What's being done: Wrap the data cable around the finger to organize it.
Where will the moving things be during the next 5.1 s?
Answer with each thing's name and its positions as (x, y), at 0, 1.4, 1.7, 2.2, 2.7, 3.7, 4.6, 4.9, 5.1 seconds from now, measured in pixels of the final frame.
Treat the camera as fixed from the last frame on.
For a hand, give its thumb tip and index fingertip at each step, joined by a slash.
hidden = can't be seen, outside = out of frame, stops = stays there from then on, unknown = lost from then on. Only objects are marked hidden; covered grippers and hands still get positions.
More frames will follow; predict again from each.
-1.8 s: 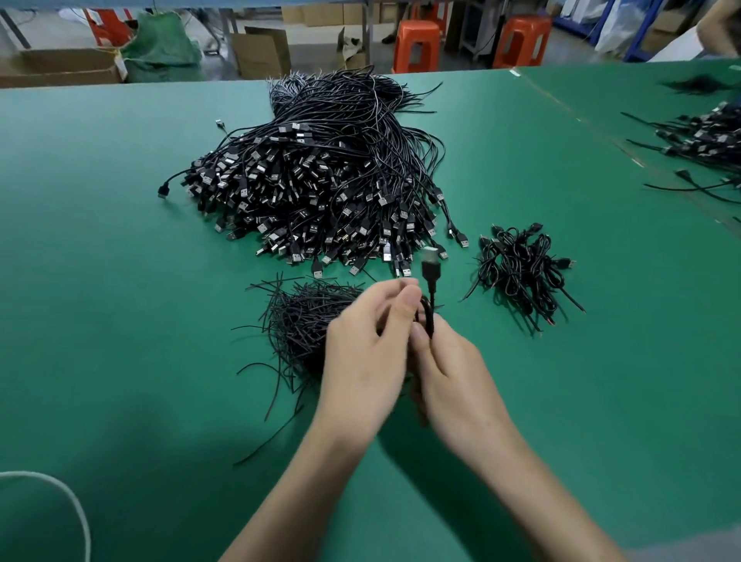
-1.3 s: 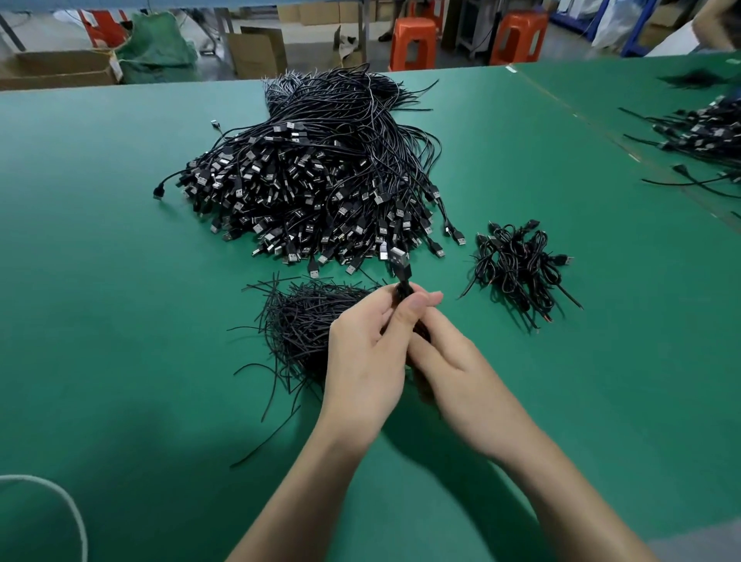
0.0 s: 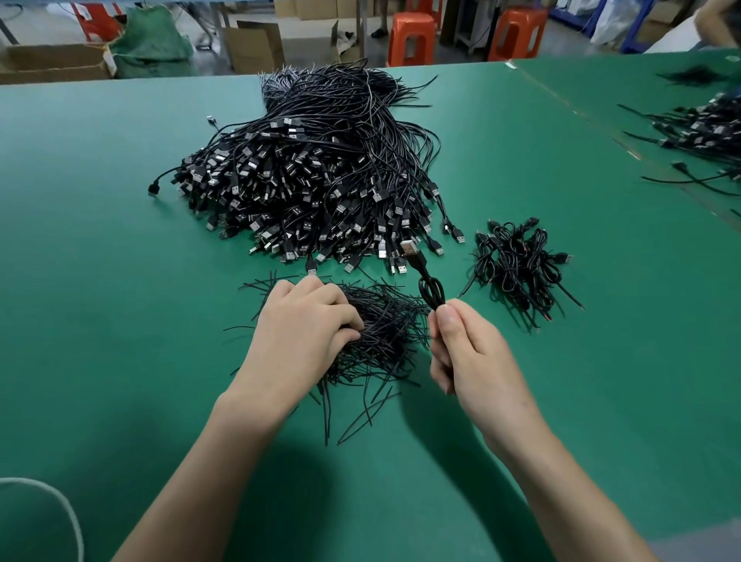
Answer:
black USB data cable: (434, 298) (412, 280) (391, 297) (400, 302) (401, 322) (386, 328) (406, 314) (408, 336) (399, 324)
black twist tie: hidden (381, 288) (410, 278) (411, 287) (400, 335) (399, 339) (412, 318) (401, 310) (395, 308)
left hand: (361, 327)/(362, 327) (374, 318)/(383, 293) (390, 324)/(402, 306) (397, 329)/(403, 313) (408, 344)/(409, 356) (383, 322)/(383, 338) (388, 323)/(392, 299) (389, 318)/(395, 301) (394, 322)/(388, 303)
right hand: (442, 306)/(437, 345) (419, 292)/(405, 325) (400, 306)/(415, 333) (406, 311)/(405, 356) (409, 327)/(413, 373) (396, 344)/(405, 320) (409, 305)/(417, 318) (405, 294)/(416, 320) (402, 303)/(415, 321)

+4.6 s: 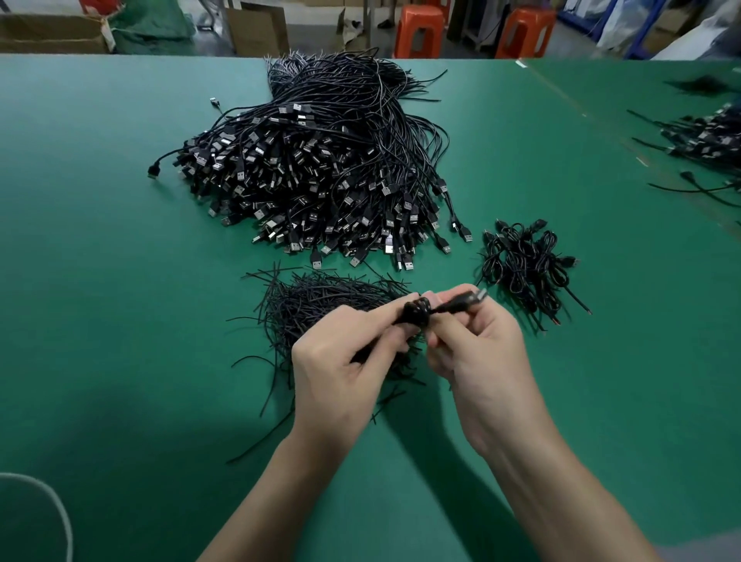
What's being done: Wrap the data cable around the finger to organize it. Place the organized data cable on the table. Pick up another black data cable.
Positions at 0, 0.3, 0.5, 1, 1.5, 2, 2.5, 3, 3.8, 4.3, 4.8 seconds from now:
black USB data cable: (419, 312) (423, 334) (415, 322) (428, 320) (416, 298) (423, 315) (463, 327) (489, 288) hidden hidden hidden
black twist tie: (426, 315) (417, 307) (411, 305) hidden hidden hidden hidden hidden hidden hidden hidden
black USB data cable: hidden hidden hidden hidden hidden hidden hidden hidden hidden (432, 209) (485, 302)
left hand: (400, 320)/(406, 295) (405, 315)/(411, 297) (411, 320)/(405, 299) (407, 321)/(431, 297) (414, 326)/(416, 272) (427, 317)/(430, 314) (419, 301)/(457, 296) (448, 258)/(472, 244) (395, 197)/(388, 195) (425, 205)/(421, 206) (458, 308)/(475, 320)
right hand: (422, 302)/(431, 315) (421, 291)/(433, 318) (417, 300)/(432, 319) (430, 285)/(436, 308) (425, 293)/(430, 311) (426, 291)/(434, 311) (441, 293)/(454, 309) (484, 256)/(486, 254) (456, 258)/(463, 235) (423, 209)/(421, 233) (607, 141)/(570, 239)

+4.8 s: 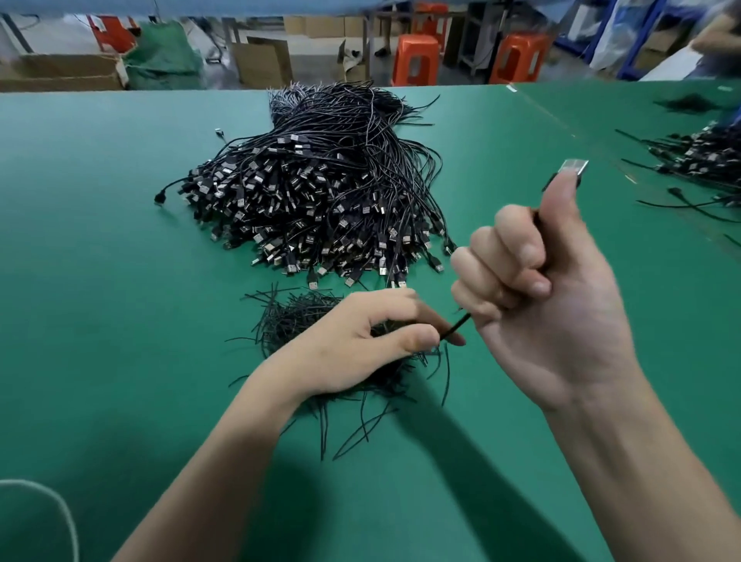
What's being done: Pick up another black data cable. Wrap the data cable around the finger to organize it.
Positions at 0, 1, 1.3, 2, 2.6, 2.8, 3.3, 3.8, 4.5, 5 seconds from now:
black USB data cable: (461, 322) (492, 282) (517, 281) (474, 314) (453, 300) (451, 355) (456, 326) (440, 325) (408, 359) (411, 351)
left hand: (439, 327)/(457, 339) (459, 308)/(475, 295) (440, 301)/(443, 318) (465, 275)/(459, 286) (453, 338)/(439, 360) (423, 277)/(401, 300) (436, 356)/(425, 394) (406, 356)/(428, 299) (398, 318)/(407, 321) (399, 312)/(409, 315)
right hand: (559, 176)/(527, 265) (502, 226)/(450, 218) (566, 200)/(527, 210) (487, 251)/(430, 258) (491, 250)/(471, 293) (427, 310)/(412, 354) (465, 277)/(416, 284) (431, 285)/(431, 329) (392, 329)/(367, 363) (399, 317)/(398, 337)

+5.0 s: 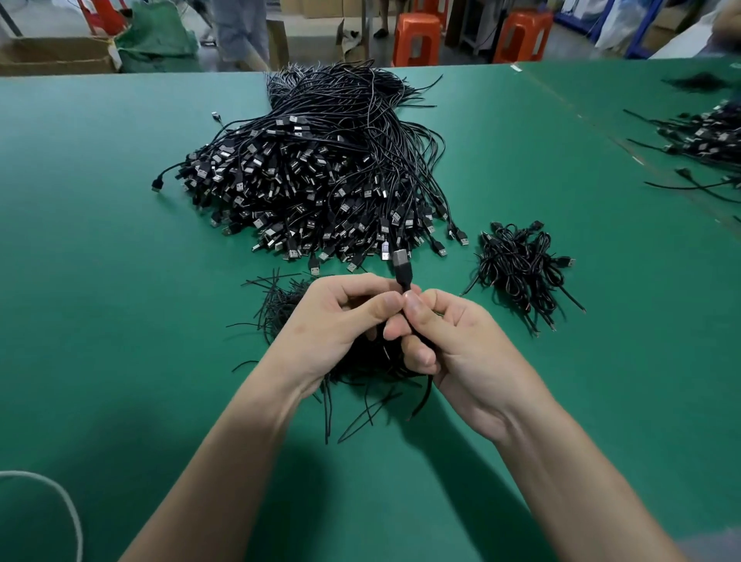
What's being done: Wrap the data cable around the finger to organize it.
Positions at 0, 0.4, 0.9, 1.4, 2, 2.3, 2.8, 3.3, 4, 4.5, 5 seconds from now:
black USB data cable: (417, 334) (411, 328) (419, 294) (405, 304) (411, 333) (401, 297) (434, 286) (432, 287) (399, 288) (397, 289) (386, 298)
left hand: (405, 295)/(415, 298) (408, 280)/(410, 280) (411, 266)/(414, 296) (410, 279)/(430, 294) (405, 285)/(418, 287) (410, 284)/(422, 280) (369, 326)/(363, 319) (368, 306)/(362, 313) (383, 294)/(389, 285) (384, 315)/(402, 298) (394, 308)/(395, 327)
right hand: (404, 299)/(403, 320) (419, 295)/(391, 306) (403, 292)/(411, 336) (398, 309)/(386, 319) (404, 302)/(398, 340) (401, 305)/(405, 343) (434, 293)/(429, 330) (432, 297)/(427, 332) (404, 302)/(407, 332) (400, 299)/(407, 333) (390, 308)/(396, 347)

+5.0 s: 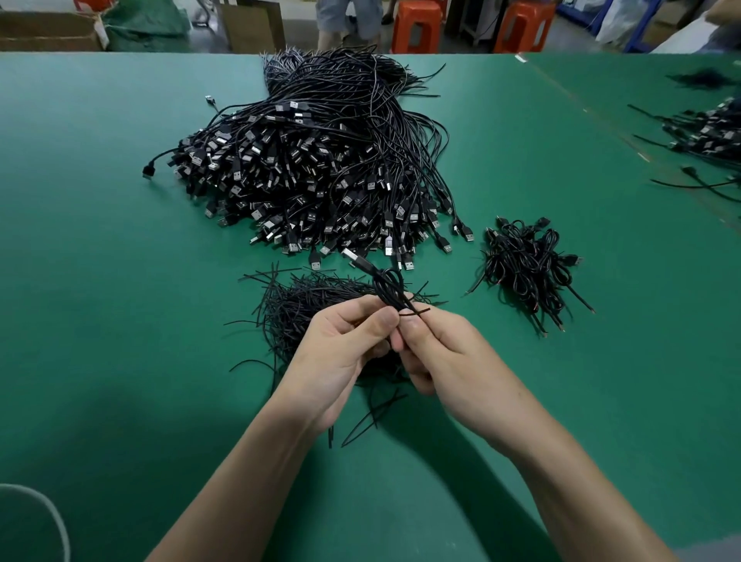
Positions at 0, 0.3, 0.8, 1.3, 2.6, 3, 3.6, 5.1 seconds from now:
black USB data cable: (396, 298) (404, 307) (405, 317) (393, 305) (417, 325) (413, 321) (406, 313) (416, 324)
left hand: (405, 309)/(405, 328) (405, 312)/(415, 334) (401, 311)/(413, 321) (393, 306)/(406, 327) (406, 326)/(412, 313) (415, 314)/(411, 295) (413, 313)/(422, 312) (410, 312)/(410, 298)
right hand: (399, 308)/(405, 350) (405, 319)/(416, 362) (408, 316)/(408, 354) (405, 316)/(397, 340) (422, 306)/(441, 359) (428, 297)/(445, 344) (420, 294)/(447, 336) (427, 298)/(449, 348)

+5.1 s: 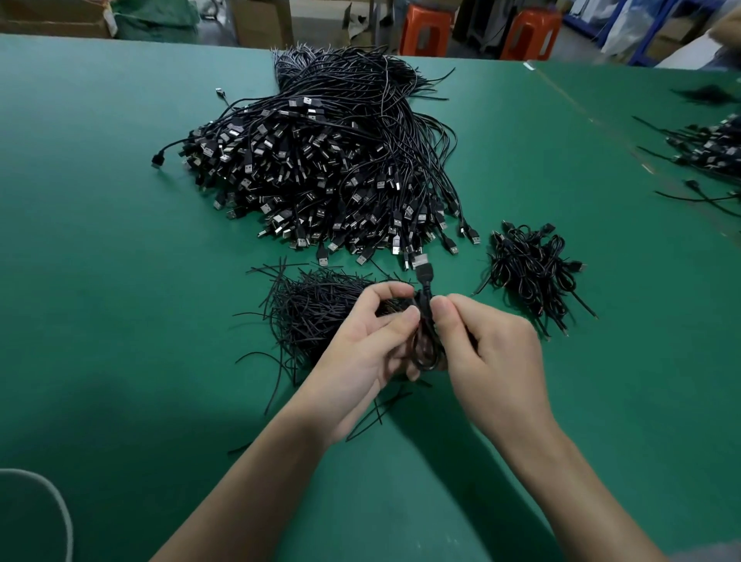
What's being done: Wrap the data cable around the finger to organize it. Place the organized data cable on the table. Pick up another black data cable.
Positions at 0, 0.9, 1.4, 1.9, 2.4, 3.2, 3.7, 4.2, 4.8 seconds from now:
black USB data cable: (426, 322) (434, 318) (415, 301) (530, 233) hidden hidden hidden hidden hidden
black USB data cable: hidden hidden hidden hidden hidden (447, 266) (510, 236) (556, 257) (506, 256)
left hand: (421, 310)/(420, 297) (429, 299)/(426, 339) (425, 281)/(421, 297) (404, 230)/(398, 233) (378, 204)/(367, 203) (450, 315)/(442, 315) (459, 279)/(480, 239) (472, 263)/(468, 281) (493, 258)/(488, 261)
right hand: (439, 297)/(459, 347) (445, 285)/(468, 335) (453, 302)/(444, 269) (516, 236)/(535, 228) (471, 245)/(475, 251) (466, 282)/(421, 252) (513, 211)/(485, 239) (584, 192)/(545, 264) (535, 210)/(469, 206)

